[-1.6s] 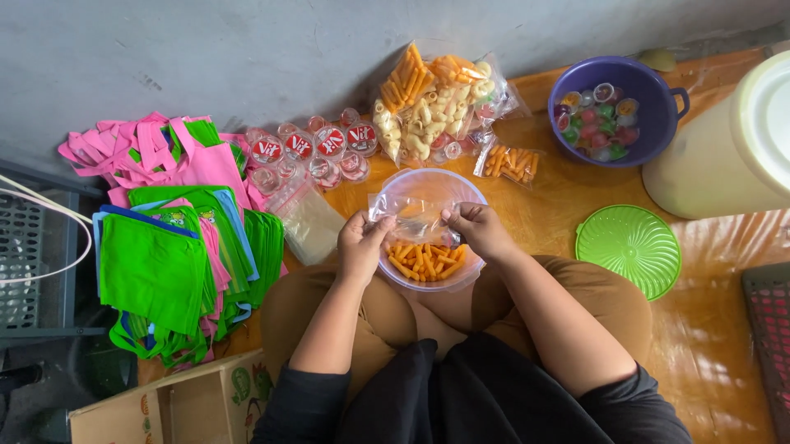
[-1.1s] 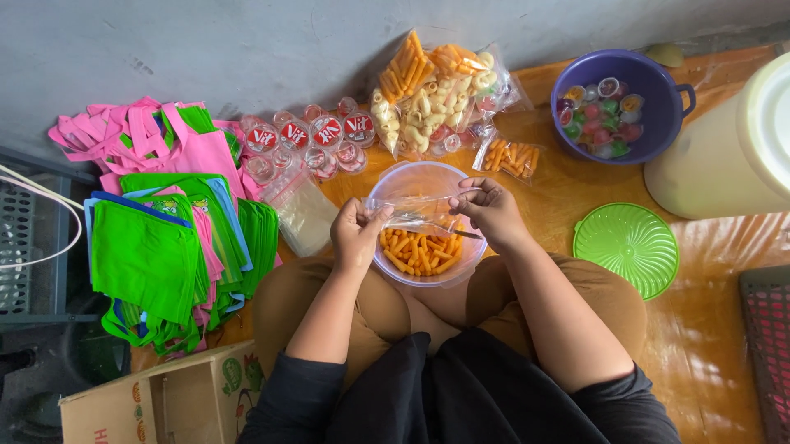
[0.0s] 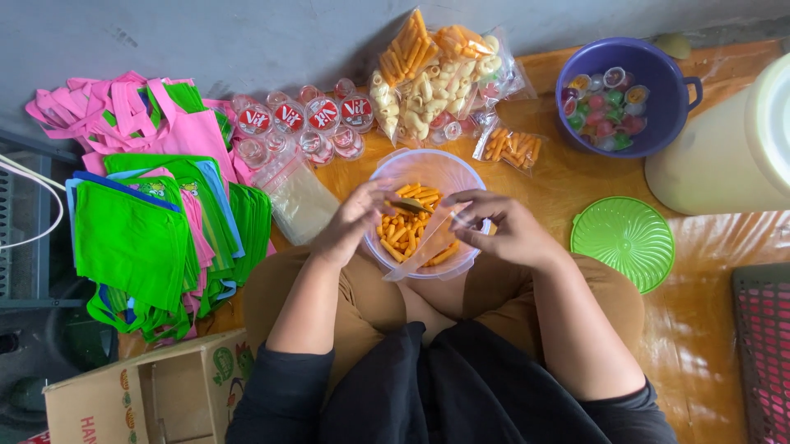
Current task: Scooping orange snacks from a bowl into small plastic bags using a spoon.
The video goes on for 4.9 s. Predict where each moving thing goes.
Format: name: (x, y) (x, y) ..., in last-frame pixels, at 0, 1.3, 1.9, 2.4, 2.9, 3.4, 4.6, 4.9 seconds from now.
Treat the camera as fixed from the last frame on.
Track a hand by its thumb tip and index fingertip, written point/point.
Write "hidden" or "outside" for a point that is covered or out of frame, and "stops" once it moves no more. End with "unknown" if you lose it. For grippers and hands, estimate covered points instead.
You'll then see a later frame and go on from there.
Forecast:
small clear plastic bag: (426, 241) (362, 217) (342, 219) (346, 199) (345, 195) (348, 196) (358, 193) (358, 192)
olive green plastic spoon: (410, 206) (424, 203) (464, 200) (483, 188) (438, 186) (427, 210) (463, 190) (411, 208)
left hand: (377, 211)/(392, 180) (361, 192)/(353, 174) (322, 187)/(337, 165) (373, 200)/(334, 156) (367, 194)/(340, 160) (376, 194)/(351, 163) (378, 200)/(357, 163) (379, 197)/(358, 165)
right hand: (455, 234)/(449, 229) (429, 211)/(426, 206) (500, 164)/(486, 166) (539, 152)/(521, 155) (456, 183)/(452, 181) (456, 190)/(445, 189) (489, 180)/(484, 177) (425, 204)/(422, 201)

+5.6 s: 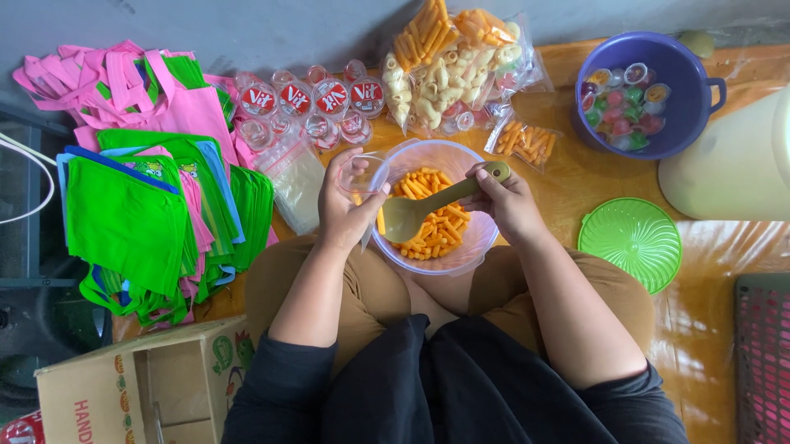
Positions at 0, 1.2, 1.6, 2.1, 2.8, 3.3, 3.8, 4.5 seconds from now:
small clear plastic bag: (362, 185) (371, 180) (351, 178) (355, 178) (382, 187) (361, 183) (356, 179) (353, 179)
olive green plastic spoon: (442, 200) (498, 182) (427, 217) (457, 198) (476, 194) (443, 202) (435, 199) (454, 214)
left hand: (388, 189)/(359, 150) (390, 193)/(367, 150) (376, 178)/(345, 148) (371, 177)/(358, 153) (398, 206)/(380, 159) (368, 174)/(364, 158) (378, 182)/(355, 151) (376, 183)/(351, 151)
right hand: (480, 172)/(469, 173) (544, 201)/(527, 192) (442, 203)/(436, 203) (503, 164)/(489, 169) (516, 222)/(508, 207) (459, 191)/(455, 189) (468, 174)/(459, 176) (486, 176)/(476, 186)

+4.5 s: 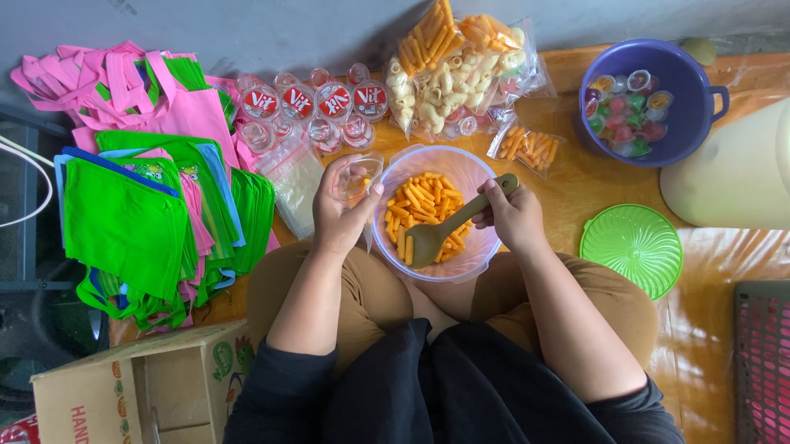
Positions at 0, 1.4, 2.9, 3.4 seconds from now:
small clear plastic bag: (358, 185) (361, 181) (379, 186) (355, 179)
olive green plastic spoon: (458, 220) (437, 208) (492, 178) (484, 186)
left hand: (381, 188)/(356, 156) (389, 194)/(361, 158) (391, 213)/(375, 163) (369, 191)/(347, 155)
right hand: (491, 182)/(480, 192) (451, 201)/(448, 198) (573, 184)/(552, 180) (528, 179)/(517, 181)

